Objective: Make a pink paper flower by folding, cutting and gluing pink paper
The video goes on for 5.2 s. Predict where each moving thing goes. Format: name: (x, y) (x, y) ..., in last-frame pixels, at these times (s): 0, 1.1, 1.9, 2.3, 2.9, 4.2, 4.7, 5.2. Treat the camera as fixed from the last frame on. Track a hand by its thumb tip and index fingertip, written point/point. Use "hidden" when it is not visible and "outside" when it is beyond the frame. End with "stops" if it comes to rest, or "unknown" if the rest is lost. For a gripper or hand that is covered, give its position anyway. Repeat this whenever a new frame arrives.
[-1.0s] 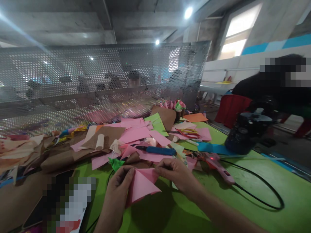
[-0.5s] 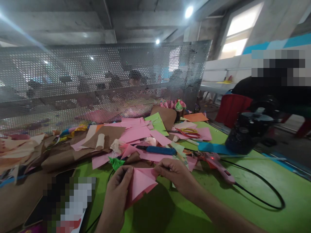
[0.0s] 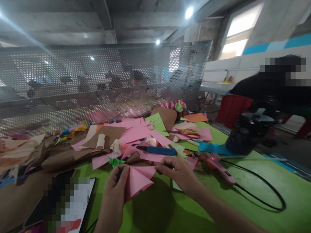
folded pink paper: (138, 181) (148, 184) (144, 179) (144, 181) (147, 181) (149, 181) (149, 182) (156, 191)
left hand: (129, 165)/(128, 169) (143, 174)/(144, 178) (140, 170)/(141, 174) (140, 170)/(142, 170) (145, 174)/(147, 179) (147, 175)/(149, 171) (150, 179)/(155, 179) (152, 185)/(155, 194)
right hand: (157, 163)/(161, 172) (152, 175)/(151, 172) (149, 177)/(150, 178) (151, 173)/(155, 176) (151, 174)/(155, 178) (153, 168)/(158, 171) (150, 176)/(155, 178) (151, 174)/(162, 181)

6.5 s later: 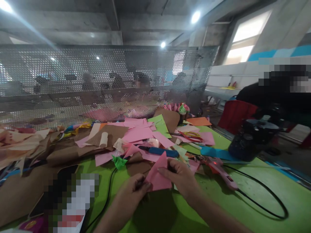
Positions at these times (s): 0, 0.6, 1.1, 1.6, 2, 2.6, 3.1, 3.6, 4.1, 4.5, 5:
folded pink paper: (159, 175) (159, 167) (152, 169) (151, 167) (151, 173) (163, 192) (158, 185) (162, 179) (159, 181) (156, 178) (155, 177)
left hand: (152, 181)/(148, 189) (142, 168)/(146, 178) (142, 166)/(145, 166) (143, 168)/(147, 166) (147, 185)/(149, 192) (151, 183)/(149, 193) (148, 178)/(144, 189) (145, 171)/(144, 181) (148, 175)/(148, 180) (146, 173)/(147, 175) (146, 173)/(148, 174)
right hand: (158, 168)/(160, 171) (163, 160)/(162, 159) (157, 166)/(158, 169) (156, 167)/(158, 172) (154, 175)/(153, 164) (154, 174)/(158, 175) (164, 160)/(163, 158) (158, 170)/(157, 167) (154, 173)/(154, 171) (154, 174)/(153, 166) (153, 174)/(152, 166)

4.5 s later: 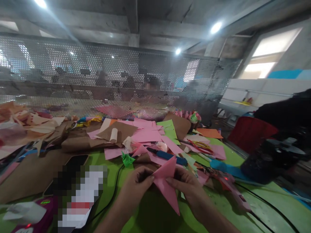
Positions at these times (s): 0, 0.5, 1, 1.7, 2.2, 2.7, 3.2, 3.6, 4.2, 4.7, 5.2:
folded pink paper: (167, 183) (165, 182) (172, 188) (172, 188) (168, 197) (159, 178) (159, 173) (159, 171) (161, 174) (163, 170) (161, 170)
left hand: (157, 176)/(157, 178) (157, 176)/(158, 177) (155, 179)/(157, 176) (158, 176)/(155, 186) (160, 182)/(159, 193) (155, 174)/(153, 184) (156, 174)/(153, 184) (156, 173)/(152, 182) (157, 174)/(154, 186) (153, 170)/(149, 183) (145, 161)/(144, 176)
right hand: (166, 178)/(163, 170) (166, 178)/(163, 170) (170, 178)/(171, 178) (170, 178)/(172, 180) (167, 184)/(162, 179) (164, 180)/(170, 186) (168, 177)/(169, 178) (169, 178)/(169, 169) (168, 177)/(170, 177) (172, 172)/(174, 176) (171, 172)/(172, 174)

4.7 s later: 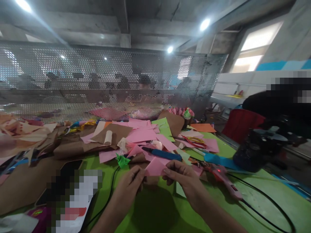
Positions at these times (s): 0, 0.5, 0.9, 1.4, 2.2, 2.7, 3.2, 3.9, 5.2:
folded pink paper: (155, 168) (154, 167) (156, 184) (158, 179) (149, 173) (151, 174) (151, 179) (145, 173) (139, 162)
left hand: (146, 169)/(143, 182) (137, 160)/(138, 175) (153, 177)/(153, 187) (153, 178)/(155, 184) (145, 169)/(146, 179) (149, 171)/(151, 175) (149, 171)/(148, 175) (142, 166)/(143, 170) (133, 160)/(135, 162)
right hand: (164, 169)/(167, 172) (164, 168)/(165, 170) (161, 174)/(159, 166) (158, 172)/(157, 177) (153, 180)/(154, 182) (157, 179)/(159, 184) (156, 182)/(161, 189) (168, 160)/(170, 166) (191, 133)/(191, 129)

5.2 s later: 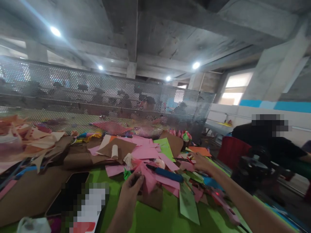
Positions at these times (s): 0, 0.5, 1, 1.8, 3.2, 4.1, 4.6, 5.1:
folded pink paper: (147, 177) (131, 172) (118, 167) (133, 171) (144, 176) (141, 172) (145, 176) (144, 176)
second folded pink paper piece: hidden hidden hidden (150, 159) (154, 163) (156, 170) hidden hidden
left hand: (144, 174)/(142, 178) (130, 169)/(127, 170) (116, 164)/(115, 166) (130, 167)/(129, 168) (143, 180)/(142, 174) (141, 173)/(138, 176) (147, 175)/(142, 173) (145, 177)/(142, 171)
right hand: (189, 155)/(188, 151) (179, 163)/(176, 155) (176, 155)/(175, 151) (150, 162)/(150, 161) (153, 167)/(153, 164) (152, 173)/(153, 169) (151, 175)/(148, 176) (151, 177)/(148, 179)

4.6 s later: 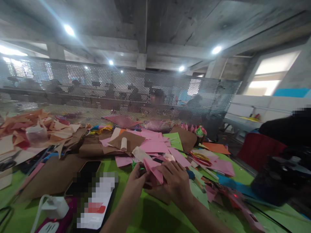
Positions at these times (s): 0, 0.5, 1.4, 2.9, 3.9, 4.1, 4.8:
folded pink paper: (153, 170) (152, 170) (150, 168) (157, 173) (160, 174) (160, 175) (163, 182)
left hand: (154, 170)/(150, 167) (152, 171)/(150, 165) (153, 167)/(148, 165) (155, 170)/(152, 170) (156, 173)/(154, 171) (156, 173)/(154, 172) (156, 178)/(157, 183)
right hand: (160, 170)/(156, 171) (159, 172)/(156, 174) (157, 176)/(154, 175) (162, 172)/(166, 176) (164, 170)/(168, 175) (165, 171)/(168, 174) (162, 176)/(166, 179)

